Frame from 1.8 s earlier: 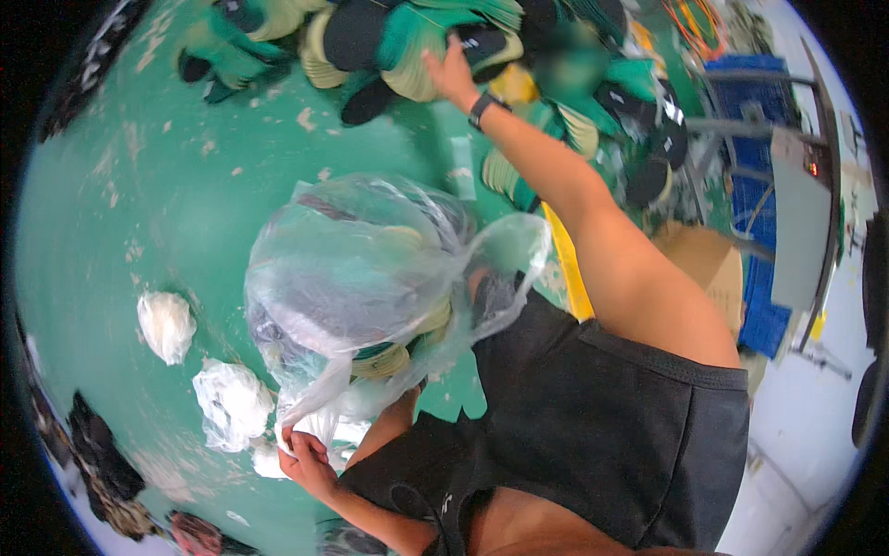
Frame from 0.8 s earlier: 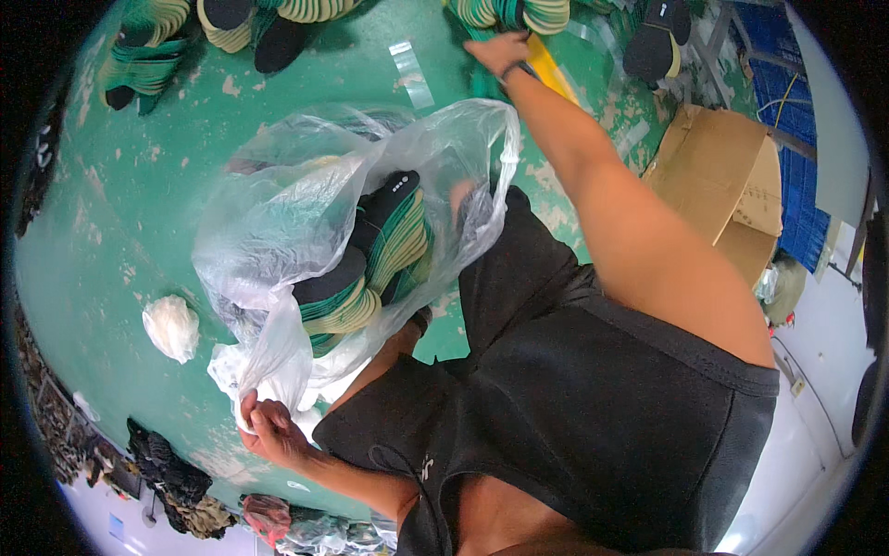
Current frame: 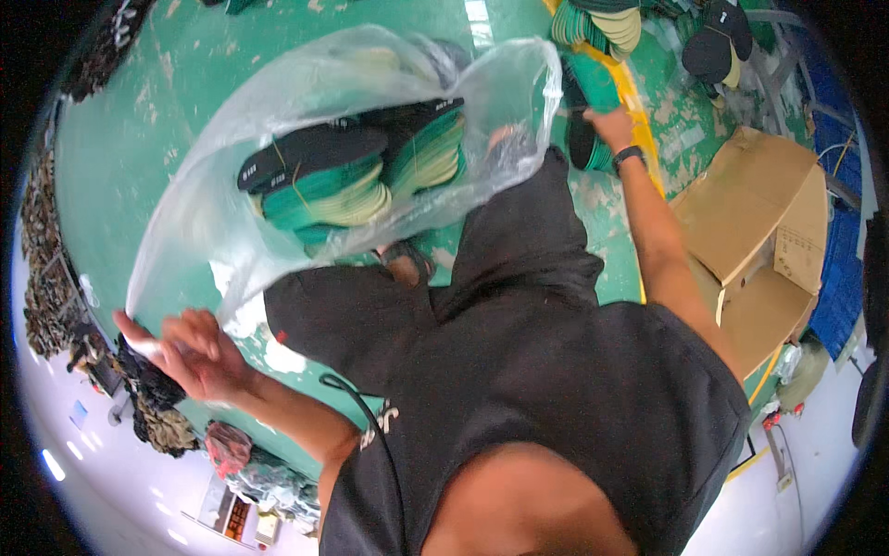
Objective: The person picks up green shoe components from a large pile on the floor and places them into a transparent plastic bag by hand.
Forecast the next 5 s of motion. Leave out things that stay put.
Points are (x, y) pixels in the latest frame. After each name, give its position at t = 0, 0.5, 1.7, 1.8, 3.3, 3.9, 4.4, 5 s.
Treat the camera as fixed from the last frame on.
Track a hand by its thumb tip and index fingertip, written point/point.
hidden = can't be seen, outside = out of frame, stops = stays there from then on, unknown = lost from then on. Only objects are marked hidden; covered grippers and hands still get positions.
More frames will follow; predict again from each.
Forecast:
transparent plastic bag: (347, 160) (350, 183) (239, 177) (238, 164) (418, 153) (423, 158) (432, 140) (392, 137)
green and black insole bundle: (589, 100) (310, 219) (54, 319) (54, 319) hidden hidden hidden hidden
green, yellow and black insole bundle: (711, 56) (711, 56) (711, 56) (711, 56) (711, 56) (672, 22) (686, 33) outside
left hand: (160, 351)/(124, 306) (198, 353)/(177, 294) (85, 327)/(92, 315) (72, 332)/(79, 320) (373, 347)/(399, 350) (430, 379)/(441, 383) (270, 408)/(337, 375) (245, 335)/(264, 245)
right hand: (588, 112)/(619, 110) (367, 210)/(320, 144) unknown

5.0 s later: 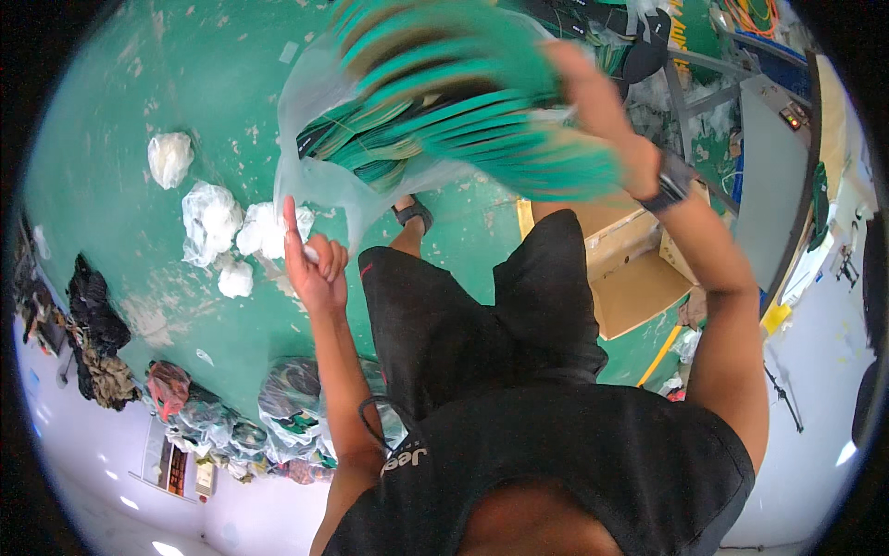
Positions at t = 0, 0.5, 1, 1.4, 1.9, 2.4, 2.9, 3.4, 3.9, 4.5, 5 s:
transparent plastic bag: (347, 132) (398, 121) (383, 126) (389, 132) (394, 119) (403, 106) stops
green, yellow and black insole bundle: (465, 104) (443, 108) (456, 111) (456, 111) (456, 111) hidden hidden hidden hidden hidden hidden
black-topped yellow and green insole bundle: (531, 31) (531, 31) (531, 31) (531, 31) (531, 31) (531, 31) (530, 43) (537, 47) (542, 59) (581, 79) (566, 88)
left hand: (286, 235)/(291, 200) (300, 251)/(303, 215) (274, 262)/(275, 230) (286, 270)/(302, 274) (273, 223)/(249, 205) outside (524, 36)/(511, 26) (536, 36)/(519, 19) (540, 52)/(518, 39) (514, 57)/(518, 26) (427, 134)/(431, 76)
right hand: (527, 145)/(529, 62) (440, 92)/(466, 64) (499, 117)/(538, 94) (543, 87)/(538, 113) (573, 98)/(567, 114) (550, 40)/(559, 57) (561, 38)/(551, 51) (564, 36)/(551, 43) (563, 46)/(552, 45) (565, 78)/(610, 73) (560, 90)/(586, 87)

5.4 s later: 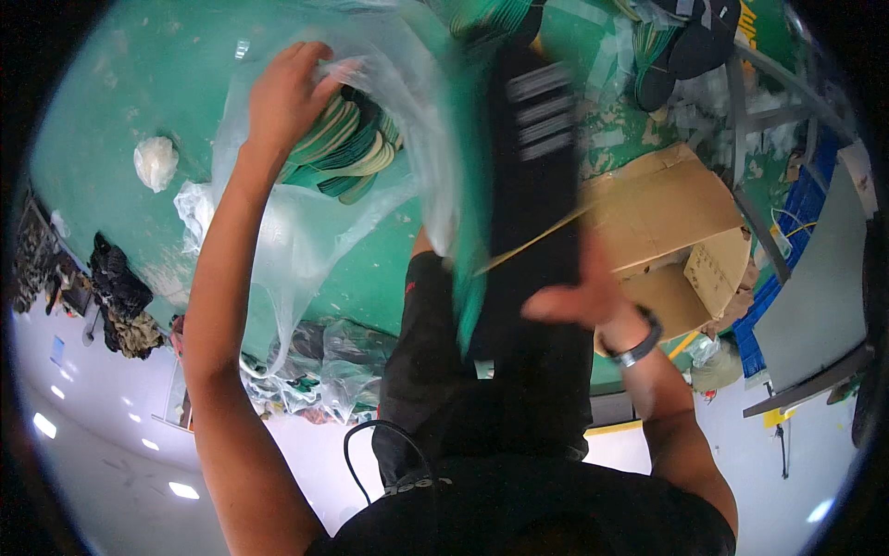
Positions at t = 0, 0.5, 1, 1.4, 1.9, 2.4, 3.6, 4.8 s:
transparent plastic bag: (333, 153) (342, 146) (329, 150) (343, 129) (380, 172) (374, 134) (359, 130) (347, 132)
black-topped yellow and green insole bundle: (521, 195) (338, 111) (397, 81) (397, 81) (397, 81) hidden hidden hidden
green, yellow and black insole bundle: (493, 17) (493, 17) (493, 17) outside outside (360, 181) (385, 194) hidden
green and black insole bundle: hidden hidden hidden hidden hidden hidden outside (319, 173)
left hand: (340, 71)/(331, 53) (313, 20)/(315, 10) (254, 36)/outside (365, 239)/(319, 197) (586, 210)/(574, 181) (622, 223)/(620, 186) (378, 292)/(346, 298) (267, 323)/(285, 300)
right hand: (531, 272)/(539, 181) (349, 116)/(354, 109) (552, 24)/(588, 28) outside (604, 58)/outside (379, 225)/(325, 195) unknown

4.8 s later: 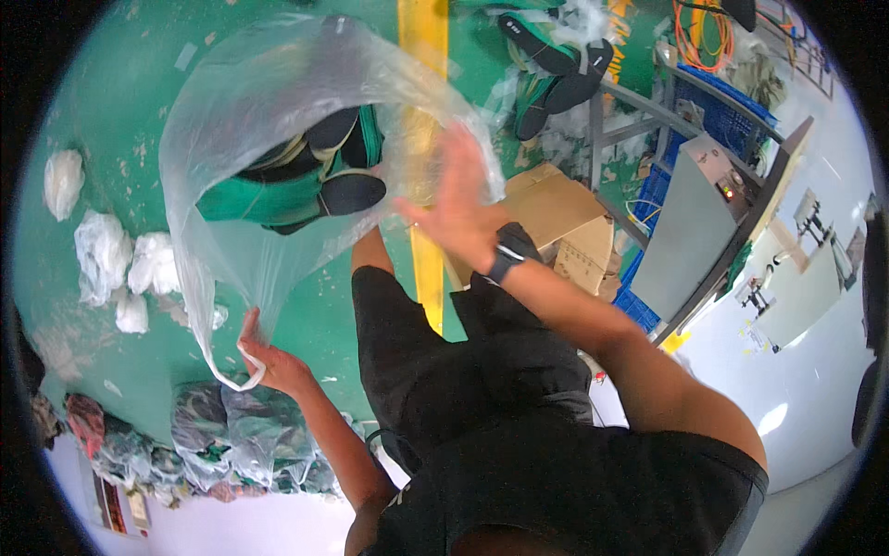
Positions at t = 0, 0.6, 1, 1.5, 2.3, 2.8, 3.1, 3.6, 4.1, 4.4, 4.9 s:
transparent plastic bag: (306, 153) (302, 165) (343, 120) (360, 115) (358, 143) (335, 140) (339, 129) (341, 130) (348, 137) (358, 149) (341, 137)
black-topped green insole bundle: (539, 42) (539, 42) (539, 42) (519, 48) (701, 121) (357, 82) (368, 74) (368, 74) (368, 74) (368, 74) hidden
green and black insole bundle: hidden outside outside outside outside outside outside outside outside (586, 10) (309, 186)
left hand: (243, 336)/(253, 313) (217, 398)/(239, 405) (240, 364)/(265, 357) (274, 350)/(300, 346) (254, 359)/(242, 316) (245, 367)/(241, 322) (256, 354)/(257, 327) (277, 363)/(302, 355) (286, 362)/(309, 354) (271, 373)/(255, 342) (222, 353)/(218, 293)
right hand: (401, 198)/(432, 139) (522, 158)/(519, 208) (555, 60)/(560, 57) (527, 61)/(541, 23) (662, 219)/(654, 118) (330, 107)/(335, 45) (521, 25)/(522, 10) (520, 12)/outside (531, 10)/outside (588, 30)/(605, 17) (430, 212)/(371, 123)

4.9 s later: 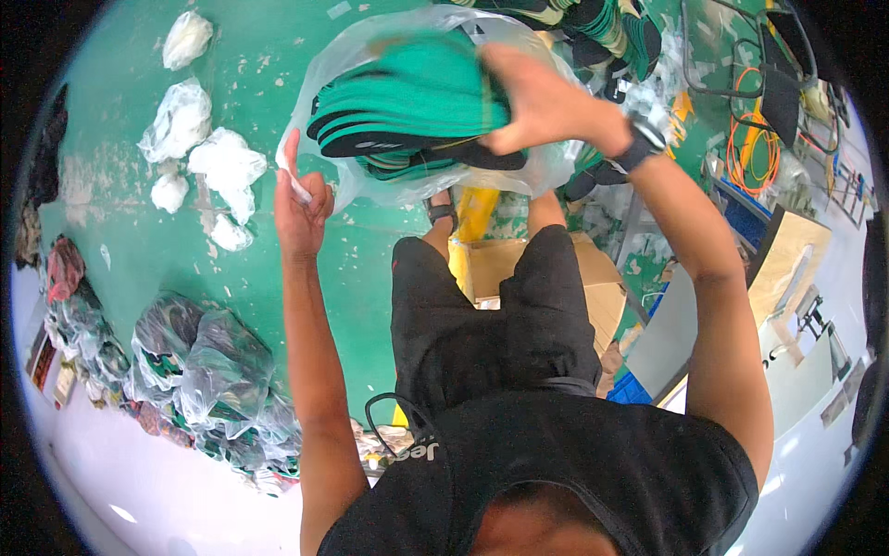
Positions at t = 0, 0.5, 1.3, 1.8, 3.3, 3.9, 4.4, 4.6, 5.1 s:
transparent plastic bag: (431, 111) (446, 90) (476, 76) (423, 94) (427, 103) (402, 138) (400, 134) (406, 135) (441, 111)
green and black insole bundle: (410, 104) (443, 99) (443, 99) hidden hidden hidden hidden hidden hidden
insole bundle with clear strip: hidden hidden (596, 108) (596, 108) (596, 108) (584, 102) (556, 106) (548, 101) (586, 186)
left hand: (278, 170)/(303, 136) (288, 172)/(292, 141) (278, 154)/(296, 158) (314, 209)/(315, 222) (327, 221)/(327, 231) (358, 242)/(357, 248) (327, 226)/(344, 248) (332, 227)/(346, 245) (298, 201)/(304, 184)
right hand: (492, 126)/(479, 61) (518, 159)/(555, 137) (602, 78)/(589, 103) (637, 83)/(650, 65) (548, 87)/(570, 86) (585, 117)/(596, 109) (546, 111)/(579, 100) (537, 109)/(576, 101) (588, 168)/(608, 163)

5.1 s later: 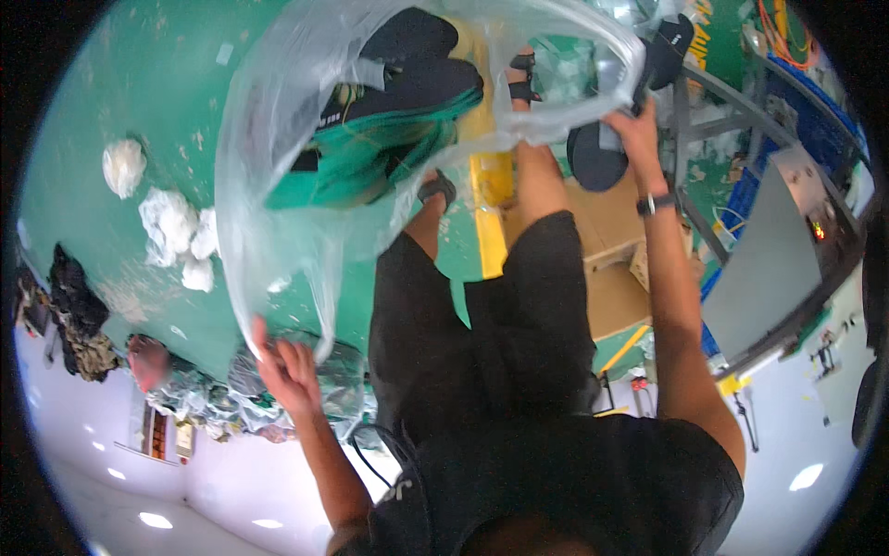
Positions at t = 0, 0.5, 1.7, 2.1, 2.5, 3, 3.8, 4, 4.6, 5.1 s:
transparent plastic bag: (361, 132) (335, 165) (351, 127) (345, 127) (348, 113) (357, 112) (306, 177) (284, 202) (351, 131) (344, 120)
insole bundle with clear strip: (608, 125) (309, 208) hidden hidden hidden (407, 45) stops
black insole bundle with white logo: (667, 51) (667, 51) (649, 65) (643, 59) (633, 51) (683, 72) (400, 287) (387, 299) (400, 295) (432, 215)
left hand: (261, 354)/(262, 320) (240, 372)/(245, 314) (327, 302)/(339, 292) (333, 307)/(347, 293) (335, 300)/(348, 288) (308, 313)/(325, 307) (319, 311)/(318, 277) (343, 303)/(319, 257) (356, 291)/(350, 266) (335, 322)/(322, 297)
right hand: (601, 107)/(629, 86) (345, 226)/(277, 154) (658, 40)/(664, 44) (661, 39)/(660, 46) (638, 38)/(673, 48) (701, 80)/(707, 65) (419, 309)/(412, 198) (406, 323)/(401, 202) (382, 308)/(419, 206) (417, 253)/(476, 169)

